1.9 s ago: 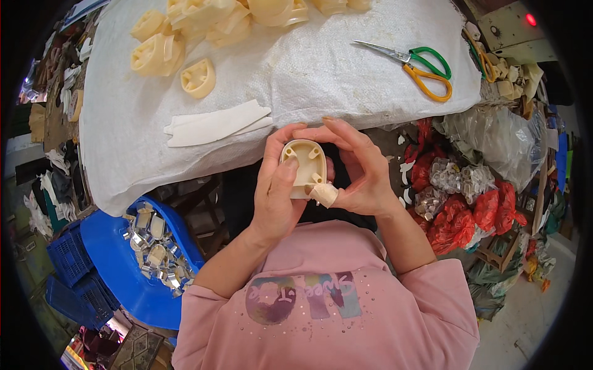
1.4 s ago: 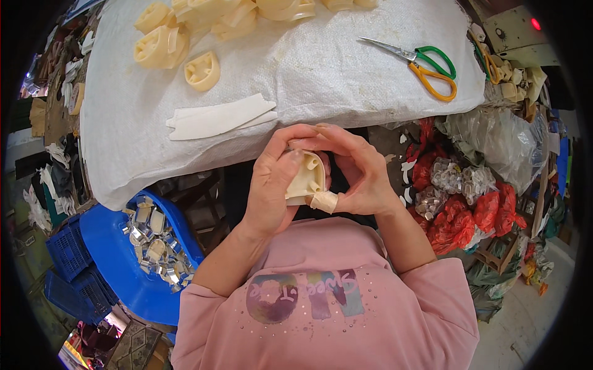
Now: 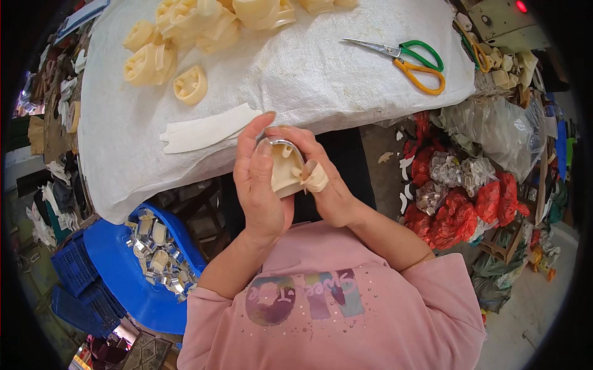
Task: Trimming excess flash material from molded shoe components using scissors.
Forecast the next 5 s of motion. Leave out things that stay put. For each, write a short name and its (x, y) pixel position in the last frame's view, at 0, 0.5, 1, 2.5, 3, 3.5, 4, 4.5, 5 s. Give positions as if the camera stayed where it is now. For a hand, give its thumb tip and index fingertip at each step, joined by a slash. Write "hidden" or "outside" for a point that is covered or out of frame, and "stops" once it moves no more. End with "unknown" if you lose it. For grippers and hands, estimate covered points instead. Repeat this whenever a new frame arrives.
cream plastic shoe heel with silver wrap: (284, 166) (288, 163) (290, 161) (292, 150) (299, 170) (302, 165) (288, 155) (293, 154) (291, 150)
left hand: (260, 148)/(269, 115) (261, 150)/(277, 127) (287, 170)/(277, 125) (307, 176)/(275, 123) (294, 183)/(291, 137) (305, 169)/(296, 131) (300, 162)/(289, 131) (302, 160)/(286, 122) (303, 158)/(290, 125)
right hand: (301, 166)/(275, 131) (306, 155)/(282, 127) (309, 158)/(287, 127) (309, 147)/(300, 124) (306, 138)/(306, 146) (319, 137)/(300, 137) (315, 132)/(294, 126) (308, 141)/(293, 124) (301, 140)/(297, 121)

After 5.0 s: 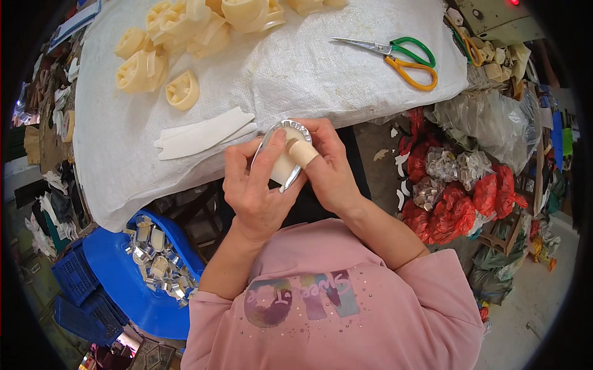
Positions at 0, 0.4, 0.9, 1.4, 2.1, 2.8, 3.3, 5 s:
cream plastic shoe heel with silver wrap: (284, 154) (281, 152) (315, 143) (304, 164) (305, 166) (278, 138) (261, 137) (259, 148)
scissors with green and yellow handles: (392, 53) (392, 53) (392, 53) (392, 53) (392, 53) (395, 54) (376, 145) (361, 162)
left hand: (297, 160)/(282, 128) (302, 167)/(249, 110) (278, 163)/(286, 133) (288, 174)/(294, 171) (302, 193)/(289, 163) (288, 164)/(270, 156) (272, 161)/(256, 154) (264, 171)/(252, 168)
right hand: (294, 142)/(289, 123) (321, 131)/(294, 116) (322, 120)/(304, 108) (304, 134)/(294, 141) (310, 154)/(292, 121) (431, 74)/(420, 50) (366, 174)/(373, 118) (394, 172)/(369, 142)

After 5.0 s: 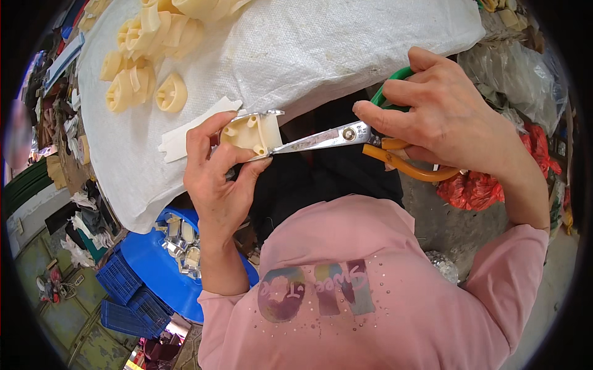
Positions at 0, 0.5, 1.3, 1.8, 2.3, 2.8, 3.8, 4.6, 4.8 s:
cream plastic shoe heel with silver wrap: (253, 134) (243, 135) (252, 138) (256, 135) (253, 107) (281, 76) (270, 81) (277, 75) (279, 74)
scissors with green and yellow handles: (366, 133) (367, 116) (339, 164) (338, 162) (406, 79) (438, 30) (375, 1) (360, 2) (402, 13)
left hand: (263, 157)/(247, 156) (256, 158)/(241, 156) (271, 156)/(255, 158) (275, 155)/(259, 156) (264, 130)/(248, 127) (274, 99)/(273, 89) (267, 105)/(263, 94) (274, 100)/(268, 89) (273, 99)/(267, 89)
right hand: (410, 140)/(372, 109) (389, 147)/(367, 98) (355, 203)/(327, 170) (347, 197)/(327, 172) (382, 135)/(394, 73) (432, 44)/(407, 2) (326, 21)/outside (320, 31)/outside (364, 38)/outside

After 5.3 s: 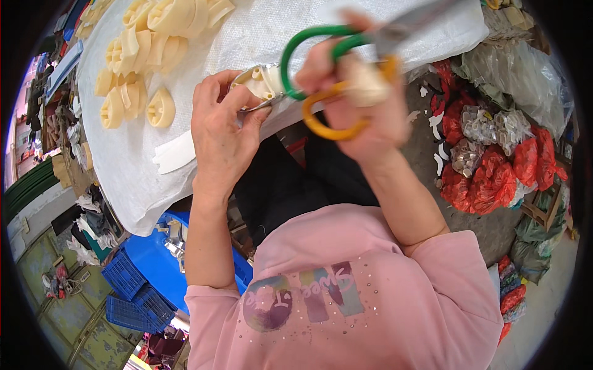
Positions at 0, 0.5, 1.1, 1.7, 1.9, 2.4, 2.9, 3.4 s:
cream plastic shoe heel with silver wrap: (259, 86) (259, 88) (263, 84) (198, 152) (172, 190) (194, 268) hidden hidden
scissors with green and yellow handles: (375, 48) (364, 42) (357, 34) (380, 6) (377, 3) (335, 18) stops
left hand: (257, 112)/(252, 103) (259, 114)/(251, 105) (262, 111)/(254, 102) (210, 178)/(202, 169) (187, 203)/(180, 204) (195, 261)/(199, 266) (196, 255)/(192, 255) (168, 199)/(157, 195)
right hand: (351, 69)/(341, 14) (343, 60)/(335, 15) (340, 56)/(325, 11) (396, 18)/outside (394, 8)/outside (275, 51)/(241, 35) (239, 96)/(209, 86) (203, 151)/(194, 142)

